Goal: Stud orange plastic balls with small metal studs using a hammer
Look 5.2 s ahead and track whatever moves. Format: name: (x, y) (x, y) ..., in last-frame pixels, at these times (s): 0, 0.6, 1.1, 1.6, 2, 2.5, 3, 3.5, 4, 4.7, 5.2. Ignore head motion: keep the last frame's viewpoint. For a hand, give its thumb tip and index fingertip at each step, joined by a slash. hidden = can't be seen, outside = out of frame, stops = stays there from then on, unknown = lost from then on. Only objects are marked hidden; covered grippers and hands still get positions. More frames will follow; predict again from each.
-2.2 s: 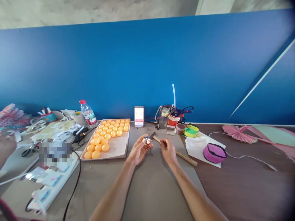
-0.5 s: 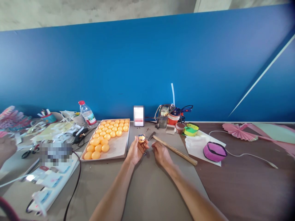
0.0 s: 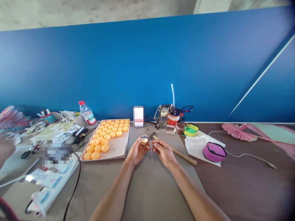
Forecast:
orange ball with metal studs: (144, 141) (147, 142) (149, 143) (149, 143) (149, 143) (150, 143) (150, 143) (150, 144) (151, 144) (148, 143) (139, 138)
left hand: (141, 138)/(147, 137) (145, 140)/(151, 142) (147, 142)/(152, 141) (147, 141)/(151, 142) (147, 141)/(151, 142) (147, 141)/(152, 142) (148, 142)/(152, 143) (148, 143)/(151, 144) (149, 143)/(152, 143) (146, 141)/(150, 141) (136, 136)/(141, 137)
right hand: (154, 144)/(153, 143) (153, 144)/(154, 145) (153, 144)/(153, 146) (152, 145)/(153, 147) (153, 144)/(153, 147) (152, 145)/(153, 147) (153, 144)/(154, 147) (152, 144)/(154, 147) (154, 143)/(156, 147) (158, 143)/(157, 143) (146, 157)/(141, 151)

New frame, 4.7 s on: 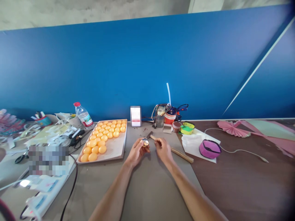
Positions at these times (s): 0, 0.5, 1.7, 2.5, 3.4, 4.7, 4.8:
orange ball with metal studs: (145, 142) (136, 138) (131, 138) (139, 140) (140, 130) (138, 141) (137, 140)
left hand: (143, 141)/(147, 141) (133, 136)/(138, 137) (129, 136)/(133, 137) (137, 139)/(138, 138) (142, 132)/(139, 128) (140, 142)/(140, 139) (137, 141)/(138, 139)
right hand: (155, 142)/(154, 142) (143, 157)/(139, 151) (142, 154)/(142, 156) (151, 147)/(148, 149) (152, 142)/(149, 145) (154, 141)/(151, 139) (155, 142)/(151, 141)

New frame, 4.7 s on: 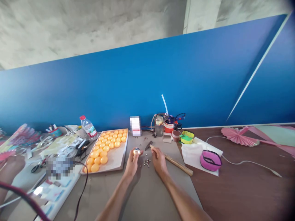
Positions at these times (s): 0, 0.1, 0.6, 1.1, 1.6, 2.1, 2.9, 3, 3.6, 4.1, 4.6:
right hand: (153, 151)/(150, 150) (154, 152)/(150, 151) (150, 158)/(145, 152) (152, 157)/(149, 160) (144, 151)/(144, 152) (140, 156)/(142, 155) (140, 155)/(141, 156) (140, 155)/(141, 156) (140, 156)/(141, 157) stops

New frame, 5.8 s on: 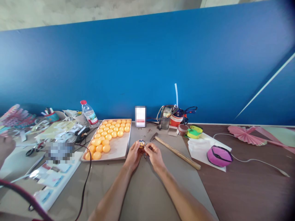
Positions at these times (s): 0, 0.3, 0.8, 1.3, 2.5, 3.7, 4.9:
right hand: (145, 147)/(146, 150) (148, 146)/(149, 144) (145, 147)/(145, 147) (145, 147)/(146, 148) (145, 148)/(147, 149) (151, 144)/(151, 144) (155, 144)/(153, 145)

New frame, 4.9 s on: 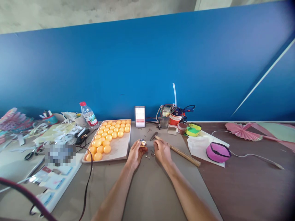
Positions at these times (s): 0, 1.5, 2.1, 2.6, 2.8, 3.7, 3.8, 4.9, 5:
wooden-handled hammer: (176, 149) (164, 144) (162, 144) (162, 143) (166, 144) stops
left hand: (140, 141)/(143, 141) (138, 140)/(140, 143) (138, 140)/(140, 143) (138, 140)/(140, 143) (139, 141)/(140, 142) (140, 142)/(139, 137) (140, 142)/(140, 138) (143, 144)/(139, 137) (143, 144)/(138, 137)
right hand: (155, 143)/(154, 144) (156, 142)/(153, 139) (155, 143)/(152, 141) (156, 142)/(153, 139) stops

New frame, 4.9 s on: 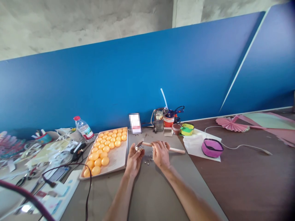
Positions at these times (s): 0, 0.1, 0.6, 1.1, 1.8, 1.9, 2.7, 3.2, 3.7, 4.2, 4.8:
wooden-handled hammer: (161, 147) (161, 147) (163, 146) (162, 147) (161, 147) (161, 147) (173, 147) (173, 150) stops
left hand: (140, 151)/(136, 144) (140, 150)/(135, 144) (140, 150)/(135, 144) (133, 147)/(139, 148) (133, 147)/(139, 148) (133, 147)/(139, 149) (136, 148)/(140, 149) (136, 148)/(140, 149) (137, 148)/(140, 147) (137, 148)/(138, 146) (141, 151)/(140, 145)
right hand: (155, 146)/(151, 144) (155, 146)/(151, 144) (156, 145)/(153, 143) (156, 145)/(153, 143) (154, 147)/(150, 145) (154, 146)/(151, 144) (164, 143)/(161, 140) (159, 147)/(154, 145) (155, 148)/(152, 150) (148, 151)/(146, 150) (147, 152)/(145, 152)

